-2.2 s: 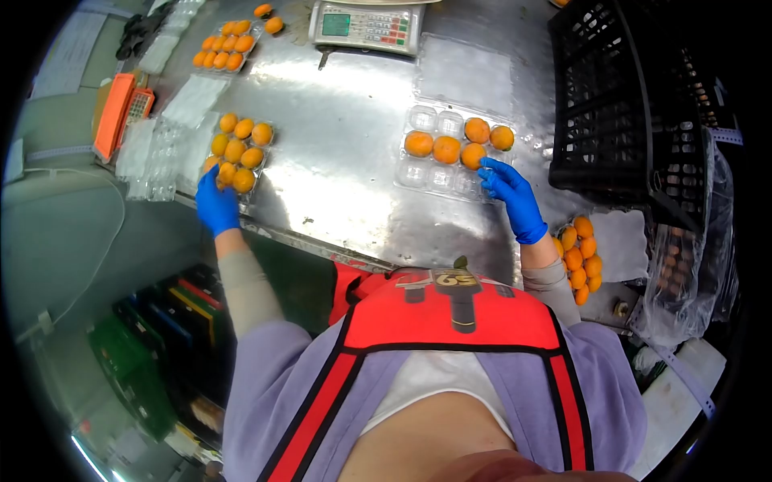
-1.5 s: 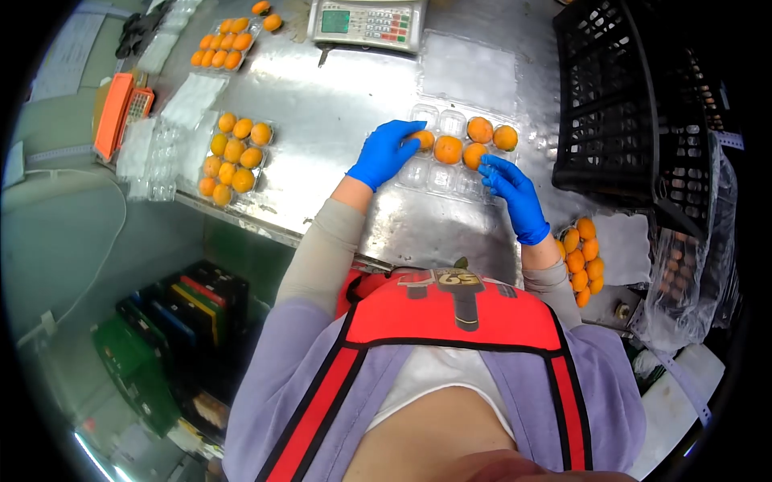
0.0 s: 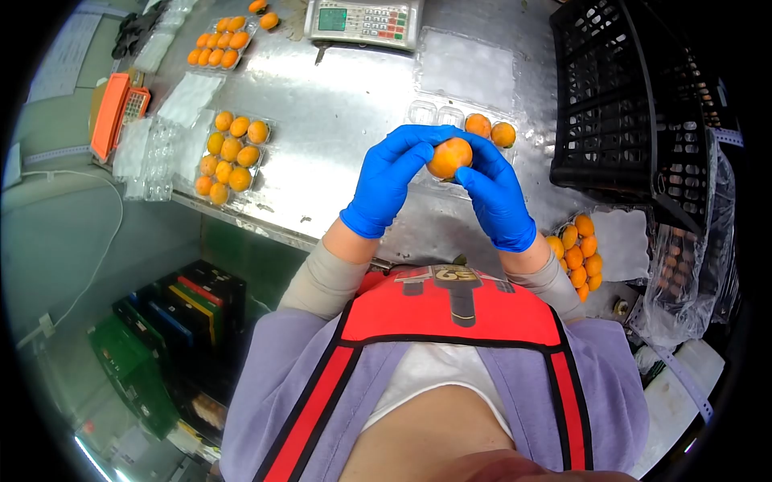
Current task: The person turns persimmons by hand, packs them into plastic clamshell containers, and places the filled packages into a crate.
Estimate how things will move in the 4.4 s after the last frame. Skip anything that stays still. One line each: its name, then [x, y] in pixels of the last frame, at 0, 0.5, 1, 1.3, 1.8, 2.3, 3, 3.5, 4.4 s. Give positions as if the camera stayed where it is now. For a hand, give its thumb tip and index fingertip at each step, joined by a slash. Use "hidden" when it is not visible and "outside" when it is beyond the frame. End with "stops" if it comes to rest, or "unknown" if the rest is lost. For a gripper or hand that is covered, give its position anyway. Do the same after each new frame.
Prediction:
orange persimmon: [450, 158] [444, 156] [447, 159] [449, 156] [435, 160] [441, 161] [440, 158] [430, 156] [422, 149]
left hand: [432, 155]/[439, 130] [451, 187]/[441, 127] [447, 192]/[441, 127] [440, 184]/[425, 114] [444, 197]/[418, 112] [442, 198]/[426, 128] [438, 186]/[438, 129] [409, 141]/[441, 133] [435, 188]/[428, 131]
right hand: [458, 173]/[452, 133] [446, 182]/[481, 115] [453, 183]/[462, 118] [445, 180]/[481, 114] [458, 187]/[495, 107] [450, 184]/[474, 109] [443, 186]/[470, 124] [438, 184]/[473, 114] [447, 178]/[456, 118]

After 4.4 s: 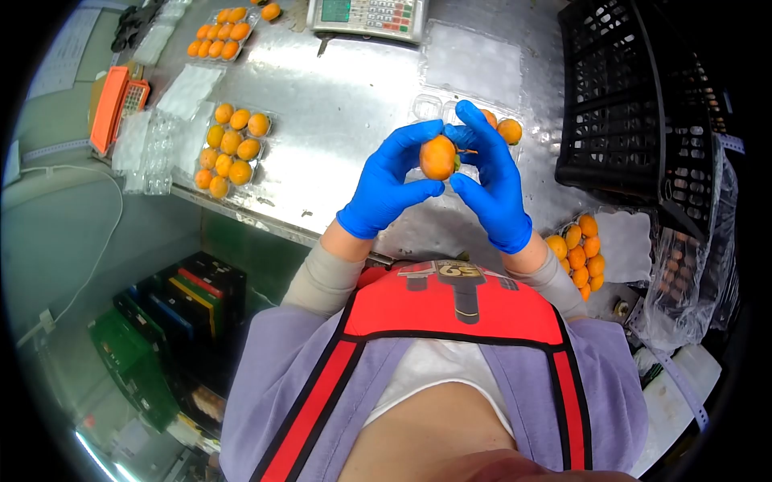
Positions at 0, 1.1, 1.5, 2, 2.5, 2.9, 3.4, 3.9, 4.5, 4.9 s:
orange persimmon: [438, 158] [428, 100] [432, 105] stops
orange persimmon: [454, 140] [454, 140] [454, 140] [456, 141] [474, 154] [463, 159] [456, 162] [445, 147] [418, 128] [424, 134]
left hand: [441, 186]/[435, 128] [443, 112]/[418, 87] [450, 134]/[441, 99] [452, 156]/[454, 120] [475, 174]/[479, 130] [447, 139]/[461, 124] [448, 144]/[455, 126] [445, 158]/[449, 123] [416, 141]/[417, 109] [421, 145]/[428, 116]
right hand: [454, 177]/[465, 115] [492, 148]/[495, 120] [499, 147]/[503, 120] [497, 151]/[498, 123] [490, 162]/[473, 132] [475, 167]/[468, 129] [466, 167]/[463, 132] [451, 170]/[463, 122] [506, 150]/[516, 126] [488, 132]/[496, 102]

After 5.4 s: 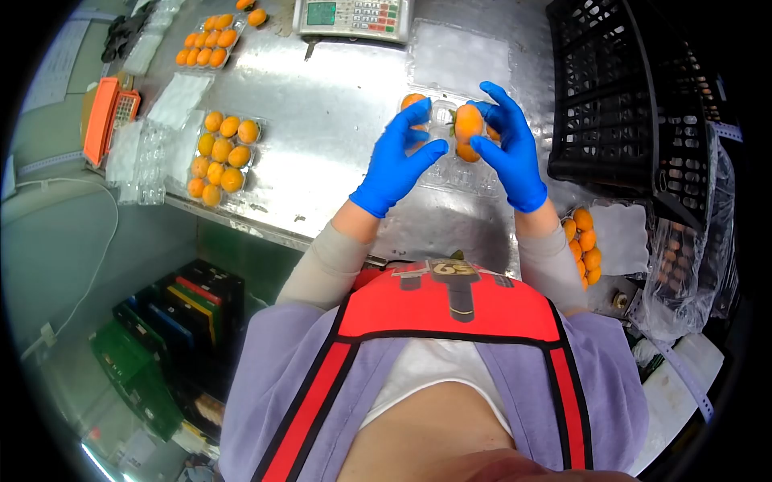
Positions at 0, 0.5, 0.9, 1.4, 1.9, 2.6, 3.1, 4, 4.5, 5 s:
orange persimmon: [468, 122] [442, 141] [440, 144] [462, 152] [451, 139] [433, 137] [452, 149] [306, 73] [287, 72] [266, 72]
left hand: [441, 143]/[429, 107] [446, 165]/[431, 103] [442, 164]/[430, 109] [453, 194]/[430, 101] [455, 174]/[440, 112] [441, 152]/[430, 111] [449, 179]/[445, 112] [326, 79]/[302, 63] [300, 62]/[267, 46] [471, 155]/[484, 127]
right hand: [475, 136]/[489, 89] [467, 171]/[483, 100] [454, 170]/[477, 103] [482, 155]/[476, 99] [479, 137]/[438, 129] [445, 158]/[460, 99] [486, 131]/[438, 118] [508, 118]/[503, 101] [523, 160]/[528, 140] [510, 158]/[514, 137]

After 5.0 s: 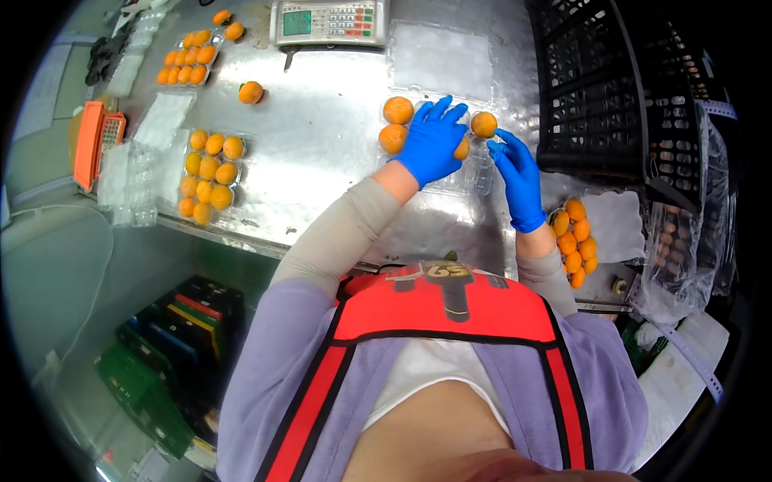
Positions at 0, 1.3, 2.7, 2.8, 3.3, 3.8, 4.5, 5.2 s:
orange persimmon: [458, 147] [434, 154] [403, 134] [399, 131] [266, 87] [250, 58] [247, 52] [247, 52]
yellow-orange persimmon: [484, 124] [484, 124] [484, 124] [484, 124] [484, 124] [484, 119] [471, 120] [380, 142]
left hand: [457, 154]/[468, 126] [434, 176]/[423, 106] [414, 154]/[389, 89] [410, 151]/[385, 87] [276, 90]/[251, 72] [262, 61]/[237, 47] [383, 110]/[352, 66] [404, 166]/[371, 100]
right hand: [497, 155]/[499, 133] [439, 187]/[470, 109] [450, 157]/[472, 97] [457, 145]/[480, 95] [502, 129]/[526, 102] [496, 132]/[520, 101] [471, 147]/[501, 88] [540, 1]/outside

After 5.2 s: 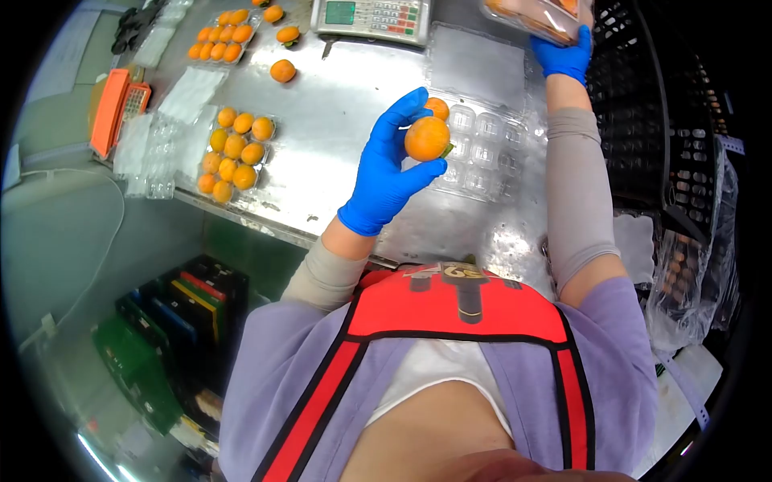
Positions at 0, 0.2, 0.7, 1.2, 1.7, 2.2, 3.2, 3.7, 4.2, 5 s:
yellow-orange persimmon: [427, 139] [418, 135] [401, 130] [411, 136] [424, 136] [444, 146] [451, 162] [453, 159] [444, 137] [451, 139]
open clear plastic clamshell: [475, 108] [475, 108] [475, 108] [475, 108] [480, 82] stops
closed labeled clamshell of persimmons: [534, 10] [550, 18] [510, 224] [482, 241] [490, 235] [490, 235] [490, 235] [490, 235] [490, 235] [503, 240]
left hand: [443, 165]/[418, 97] [439, 163]/[413, 99] [423, 160]/[384, 92] [436, 166]/[397, 91] [444, 166]/[406, 93] [451, 186]/[423, 97] [431, 139]/[442, 128] [445, 153]/[446, 129] [447, 154]/[437, 119] [443, 150]/[442, 120]
right hand: [581, 24]/[564, 1] [598, 38]/[582, 20] [533, 216]/[515, 191] [454, 227]/[441, 195] [456, 193]/[451, 158] [454, 173]/[455, 108] [463, 180]/[448, 134] [466, 177]/[453, 132] [460, 171]/[476, 120] [522, 255]/[540, 233]

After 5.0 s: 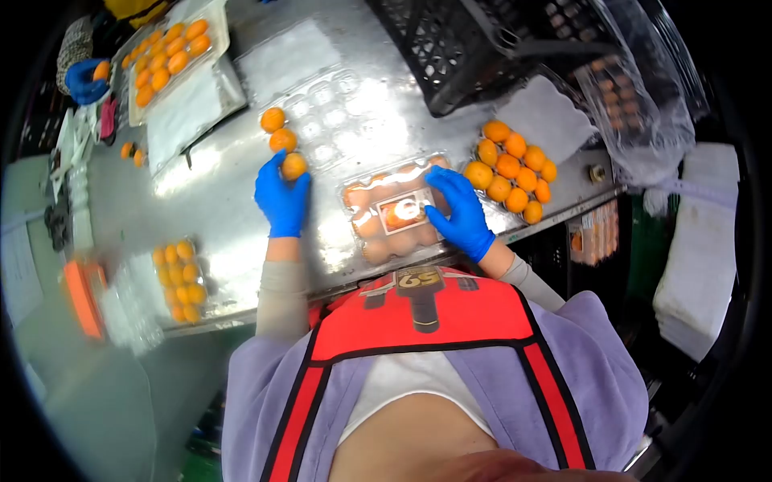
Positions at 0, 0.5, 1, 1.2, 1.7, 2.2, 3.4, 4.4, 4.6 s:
closed labeled clamshell of persimmons: [401, 210] [402, 214] [400, 211] [379, 216] [368, 217] [358, 229] [532, 272] [563, 213] [567, 208]
left hand: [304, 175]/[284, 154] [306, 176]/[281, 155] [293, 163]/[275, 157] [294, 165]/[281, 159] [322, 230]/[316, 219] [319, 250]/[302, 224] [350, 321]/[343, 299] [473, 261]/[464, 246] [464, 267]/[454, 254]
right hand: [430, 209]/[431, 178] [447, 232]/[454, 200] [446, 222]/[455, 193] [433, 231]/[438, 201] [429, 213]/[421, 207] [417, 216]/[404, 200] [555, 301]/[553, 274] [558, 220]/[566, 207] [561, 219]/[568, 206]

